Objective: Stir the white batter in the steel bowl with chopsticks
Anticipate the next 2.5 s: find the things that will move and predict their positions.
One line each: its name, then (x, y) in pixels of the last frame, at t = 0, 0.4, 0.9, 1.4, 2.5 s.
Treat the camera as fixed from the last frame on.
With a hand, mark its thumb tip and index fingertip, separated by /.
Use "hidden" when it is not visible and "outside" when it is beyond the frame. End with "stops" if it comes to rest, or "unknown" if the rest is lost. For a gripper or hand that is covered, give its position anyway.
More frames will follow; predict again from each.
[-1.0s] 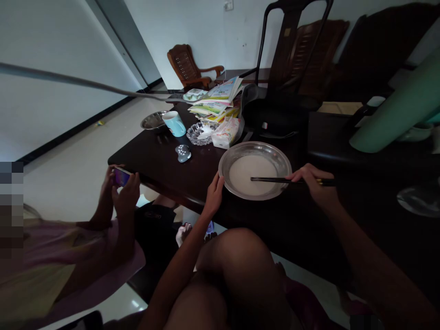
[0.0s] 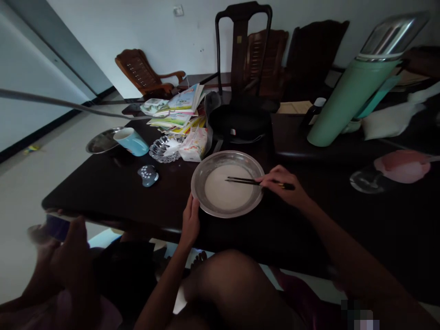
pair of black chopsticks: (260, 182) (260, 182) (270, 179) (277, 184) (263, 181)
right hand: (265, 182)/(262, 187) (267, 182)/(264, 188) (275, 170)/(271, 182) (279, 171)/(275, 186) (269, 177)/(266, 185)

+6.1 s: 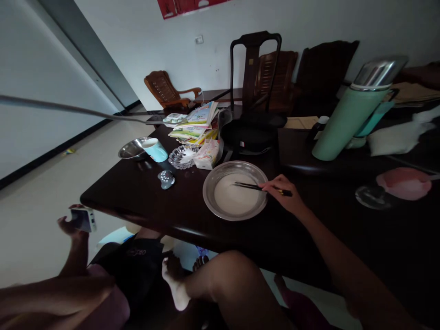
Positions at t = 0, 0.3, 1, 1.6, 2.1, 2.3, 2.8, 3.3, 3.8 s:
pair of black chopsticks: (263, 189) (258, 199) (275, 195) (260, 192) (263, 188) (264, 196) (262, 196) (261, 195) (262, 191)
right hand: (268, 187)/(264, 191) (264, 195)/(260, 200) (278, 182)/(273, 195) (264, 188)/(260, 191) (266, 185)/(263, 190) (269, 186)/(266, 198) (268, 189)/(264, 199) (267, 188)/(262, 194) (265, 188)/(260, 190)

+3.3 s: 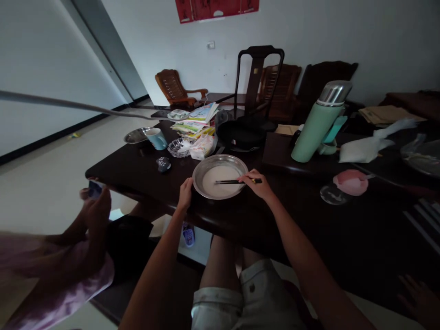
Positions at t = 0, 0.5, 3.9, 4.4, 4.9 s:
steel bowl of white batter: (221, 177) (221, 178) hidden hidden (213, 182)

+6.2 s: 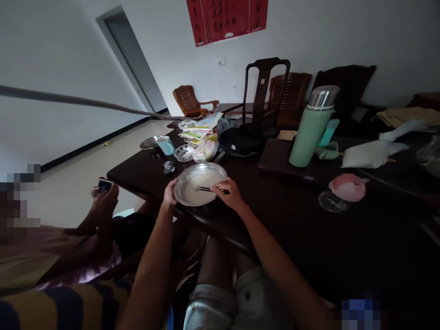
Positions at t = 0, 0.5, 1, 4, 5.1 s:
pair of black chopsticks: (212, 190) (224, 185) (217, 191) (216, 196) (207, 177)
right hand: (214, 187)/(213, 190) (221, 180)/(220, 188) (217, 184)/(215, 190) (215, 197)/(220, 185) (203, 173)/(204, 175)

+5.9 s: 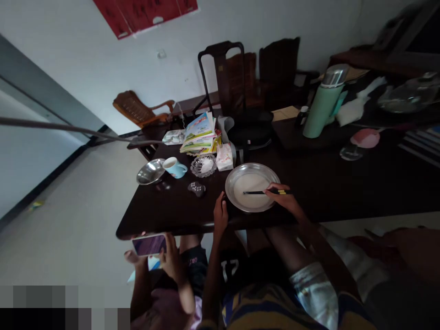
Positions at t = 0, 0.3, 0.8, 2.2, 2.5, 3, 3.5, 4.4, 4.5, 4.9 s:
pair of black chopsticks: (265, 192) (279, 179) (268, 191) hidden (259, 193) (277, 198) (257, 182) (270, 180) (271, 180) (259, 170)
steel bowl of white batter: (252, 187) (253, 185) (251, 186) (247, 189) (242, 192) stops
left hand: (225, 199)/(225, 190) (224, 198)/(224, 190) (224, 197)/(224, 191) (225, 193)/(222, 201) (220, 195)/(218, 203) (218, 197)/(218, 205) (219, 197)/(219, 205) (213, 196)/(216, 201) stops
right hand: (266, 188)/(269, 192) (277, 178)/(278, 182) (265, 188)/(268, 193) unknown

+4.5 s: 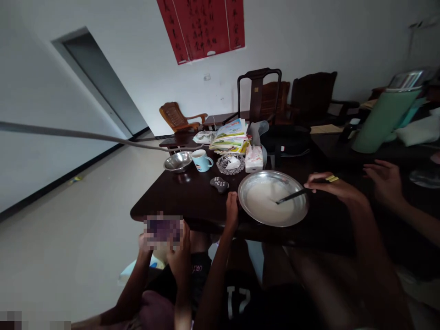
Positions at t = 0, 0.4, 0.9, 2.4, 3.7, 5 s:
pair of black chopsticks: (307, 191) (290, 179) (287, 180) (293, 185) (289, 177) (292, 183)
right hand: (353, 161)/(344, 168) (356, 169)/(361, 164) (294, 176)/(301, 180) (290, 181)/(295, 183) (290, 176)/(296, 179) (346, 202)/(342, 196)

